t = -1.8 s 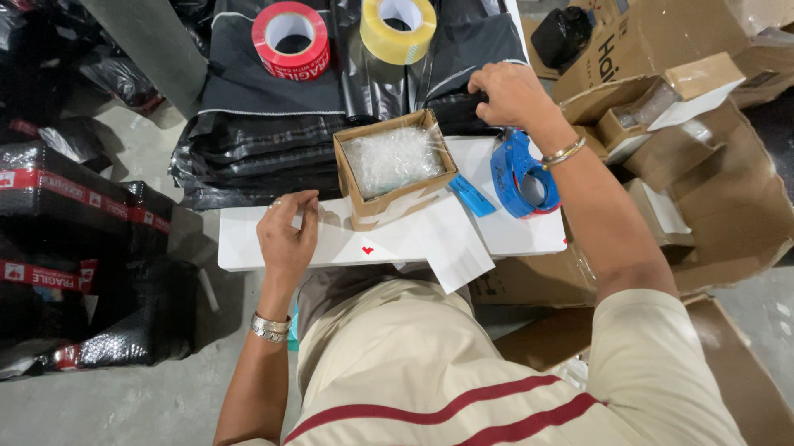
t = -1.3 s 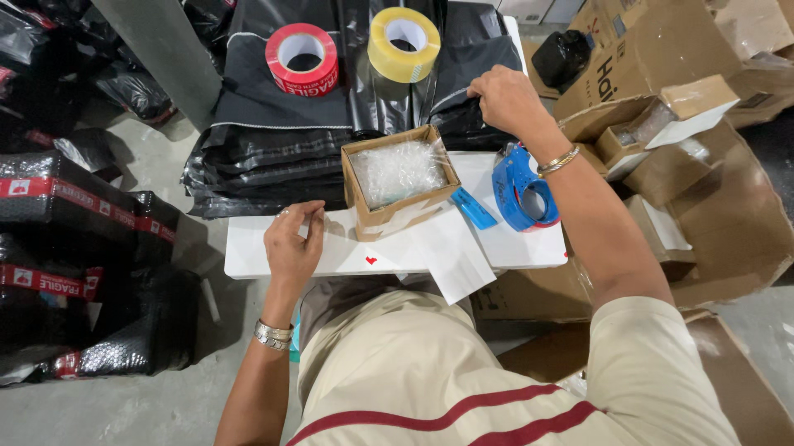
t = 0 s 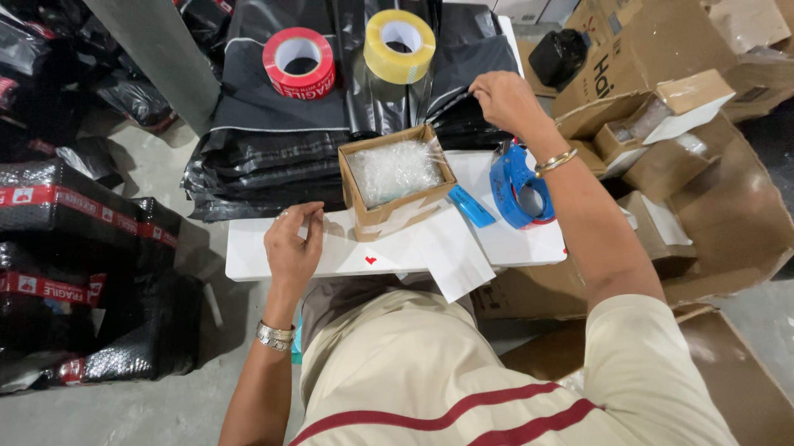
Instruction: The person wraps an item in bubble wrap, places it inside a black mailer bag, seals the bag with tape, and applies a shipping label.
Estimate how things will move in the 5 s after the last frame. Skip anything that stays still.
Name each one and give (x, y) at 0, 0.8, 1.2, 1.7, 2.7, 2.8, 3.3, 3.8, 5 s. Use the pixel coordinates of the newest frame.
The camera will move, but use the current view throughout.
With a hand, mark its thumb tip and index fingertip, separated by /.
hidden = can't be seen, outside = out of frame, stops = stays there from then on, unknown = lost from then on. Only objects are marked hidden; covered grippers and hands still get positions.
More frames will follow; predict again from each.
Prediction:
black mailer bag: (462, 109) (457, 85) (416, 234) (438, 299) (447, 294) (437, 293) (404, 182) (387, 185) (400, 204)
left hand: (318, 212)/(317, 207) (370, 233)/(312, 184) (399, 350)/(376, 344) (383, 320)/(333, 311) (383, 299)/(387, 294) (371, 283)/(380, 277) (348, 145)/(350, 133) (331, 133)/(339, 140) (329, 150)/(333, 147)
right hand: (476, 92)/(476, 93) (486, 136)/(501, 139) (474, 294)/(466, 285) (507, 290)/(493, 280) (539, 238)/(526, 235) (503, 236)/(501, 230) (448, 128)/(441, 132) (429, 128)/(438, 136) (428, 157)/(420, 141)

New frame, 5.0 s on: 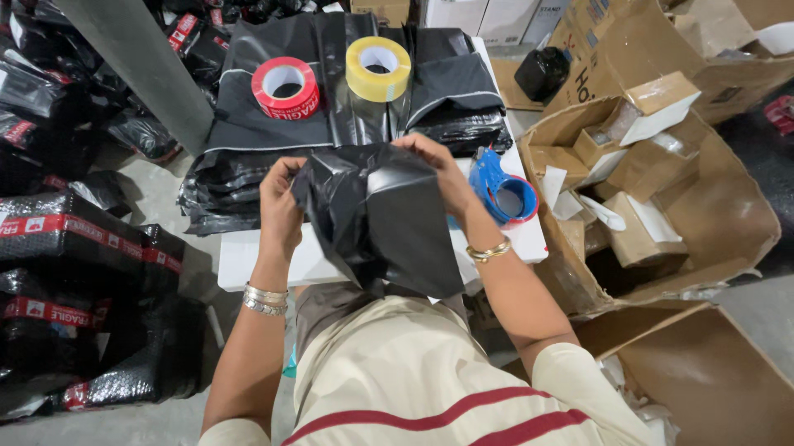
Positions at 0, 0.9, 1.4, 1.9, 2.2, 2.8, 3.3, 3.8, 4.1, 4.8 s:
small cardboard box with bubble wrap: (360, 238) (360, 238) (360, 238) (360, 238) (360, 238) (360, 238) (360, 238) (360, 238) (360, 238) (363, 257)
black mailer bag: (378, 217) (368, 217) (330, 120) (349, 136) (359, 132) (347, 144) (368, 145) (373, 150) (359, 167) (367, 176)
left hand: (309, 170)/(312, 166) (303, 185)/(305, 174) (309, 200)/(306, 183) (303, 192)/(307, 181) (302, 194)/(307, 186) (302, 216)/(295, 199) (294, 194)/(298, 180) (311, 198)/(312, 186) (309, 225)/(311, 211) (314, 237)/(315, 231)
right hand: (401, 171)/(393, 157) (443, 265)/(432, 271) (440, 139)/(420, 112) (384, 94)/(390, 42) (403, 97)/(406, 71) (407, 97)/(397, 66) (414, 187)/(413, 166) (410, 214)/(401, 197) (409, 215)/(402, 193) (408, 224)/(412, 215)

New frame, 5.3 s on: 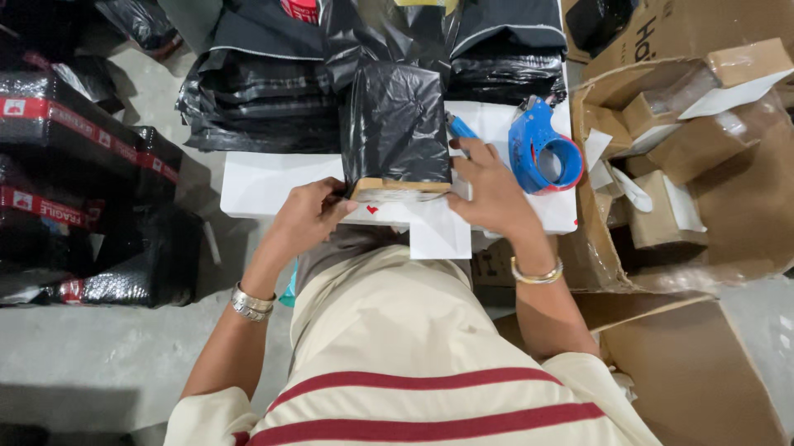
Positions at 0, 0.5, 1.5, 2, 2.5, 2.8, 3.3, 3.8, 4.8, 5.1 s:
small cardboard box with bubble wrap: (398, 188) (391, 104) outside hidden hidden hidden hidden hidden hidden hidden
black mailer bag: (397, 118) (387, 152) (388, 78) (395, 171) (393, 36) (397, 130) (389, 186) (377, 182) (396, 173) (396, 173)
left hand: (355, 201)/(345, 197) (312, 79)/(304, 113) outside/(220, 46) outside/(225, 36) (266, 97)/(255, 123) (341, 227)/(328, 246) (341, 248)/(333, 229) (335, 252)/(330, 226) (322, 247)/(313, 208) (331, 216)/(368, 197)
right hand: (450, 191)/(450, 163) (480, 105)/(489, 117) (578, 6)/(576, 20) outside (545, 59)/(541, 67) (467, 185)/(465, 197) (483, 249)/(486, 257) (357, 265)/(354, 257) (692, 266)/(710, 270) (492, 219)/(488, 184)

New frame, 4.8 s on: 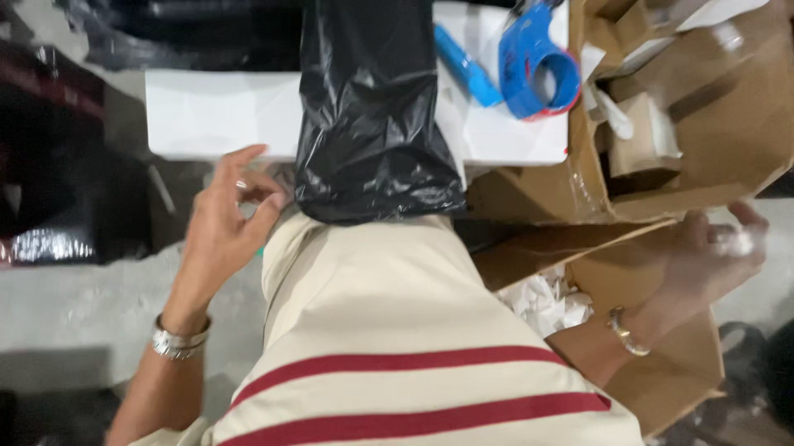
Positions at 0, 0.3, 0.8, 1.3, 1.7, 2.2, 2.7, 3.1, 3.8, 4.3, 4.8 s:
black mailer bag: (372, 111) (372, 111) (372, 87) (366, 53) (366, 46) (374, 31) outside (374, 8) (356, 43) (320, 78) (299, 22)
blue tape dispenser with red tape: (537, 68) (537, 68) (537, 68) (537, 68) (537, 68) (537, 68) (537, 68) (530, 76) outside outside outside
left hand: (283, 198)/(268, 149) (293, 159)/(338, 135) (305, 168)/(350, 149) (293, 59)/(281, 79) (290, 49)/(276, 89) (325, 75)/(307, 36) (382, 110)/outside (381, 135)/(374, 35) (386, 134)/(355, 67) (394, 145)/(260, 9) (324, 88)/outside
right hand: (689, 217)/(706, 220) (485, 164)/(486, 121) (468, 171)/(412, 146) (469, 64)/(475, 90) (443, 42)/(466, 76) (424, 90)/(450, 28) (400, 123)/(434, 46) (525, 116)/(568, 41) outside outside outside

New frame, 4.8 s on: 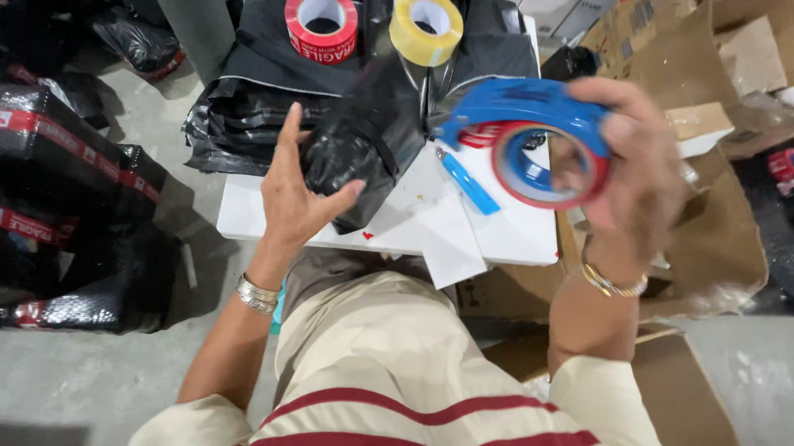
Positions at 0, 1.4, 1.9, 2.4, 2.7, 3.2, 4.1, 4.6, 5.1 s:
black mailer bag: (362, 151) (360, 153) (376, 152) (381, 146) (381, 146) (390, 153) (376, 180) (401, 172) (379, 182)
blue tape dispenser with red tape: (531, 139) (533, 224) (495, 242) (472, 188) (478, 196) (505, 214) (528, 183) (536, 191) (536, 191)
white shipping label: (449, 245) (449, 245) (449, 245) (449, 245) (449, 245) (449, 245) (449, 245) (464, 245) (438, 156)
left hand: (367, 189)/(297, 107) (345, 172)/(280, 98) (298, 149)/(317, 139) (340, 205)/(389, 216) (403, 230)/(425, 193) (395, 192)/(426, 159) (332, 136)/(333, 121) (416, 180)/(409, 127) (415, 207)/(417, 200)
right hand: (604, 115)/(565, 98) (593, 245)/(575, 208) (520, 255)/(517, 231) (500, 179)/(492, 160) (495, 187)/(488, 170) (506, 221)/(501, 198) (491, 224)/(519, 190) (470, 269)/(450, 244) (446, 219)/(439, 193)

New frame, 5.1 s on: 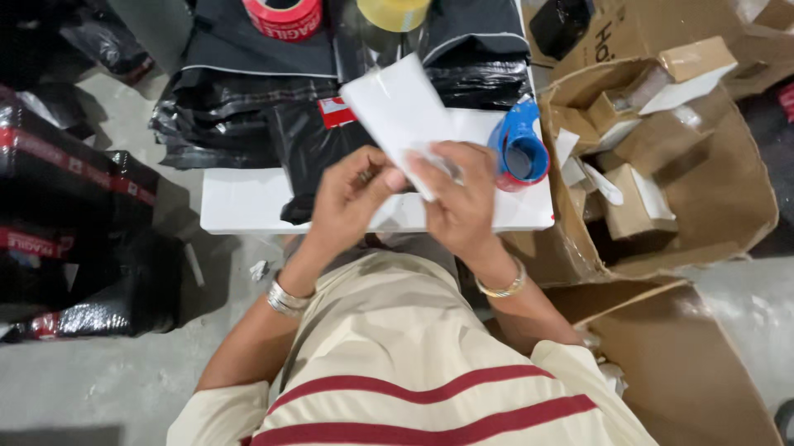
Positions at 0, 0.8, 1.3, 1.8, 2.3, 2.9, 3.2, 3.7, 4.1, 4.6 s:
black mailer bag: (325, 149) (325, 149) (325, 149) (325, 149) (325, 149) (325, 149) (325, 149) (325, 149) (325, 149) (369, 161)
white shipping label: (399, 118) (362, 142) (360, 143) (406, 117) (405, 152) (359, 103) (336, 126) (348, 130) (353, 143) (359, 159)
white label backing paper: hidden hidden hidden hidden hidden (420, 58) (386, 72) (742, 119) (688, 173) (688, 173)
left hand: (394, 177)/(396, 170) (388, 190)/(374, 180) (389, 189)/(375, 179) (392, 201)/(393, 183) (367, 179)/(379, 178) (304, 135)/(310, 134) (287, 180)/(300, 171) (361, 158)/(374, 125) (358, 122)/(349, 66) (332, 150)/(290, 102)
right hand: (426, 187)/(415, 160) (406, 200)/(402, 196) (408, 199)/(400, 197) (401, 190)/(403, 187) (405, 185)/(408, 185) (427, 120)/(429, 87) (420, 101)/(418, 95) (668, 112)/(751, 72) (336, 129)/(343, 63) (376, 144)/(379, 97)

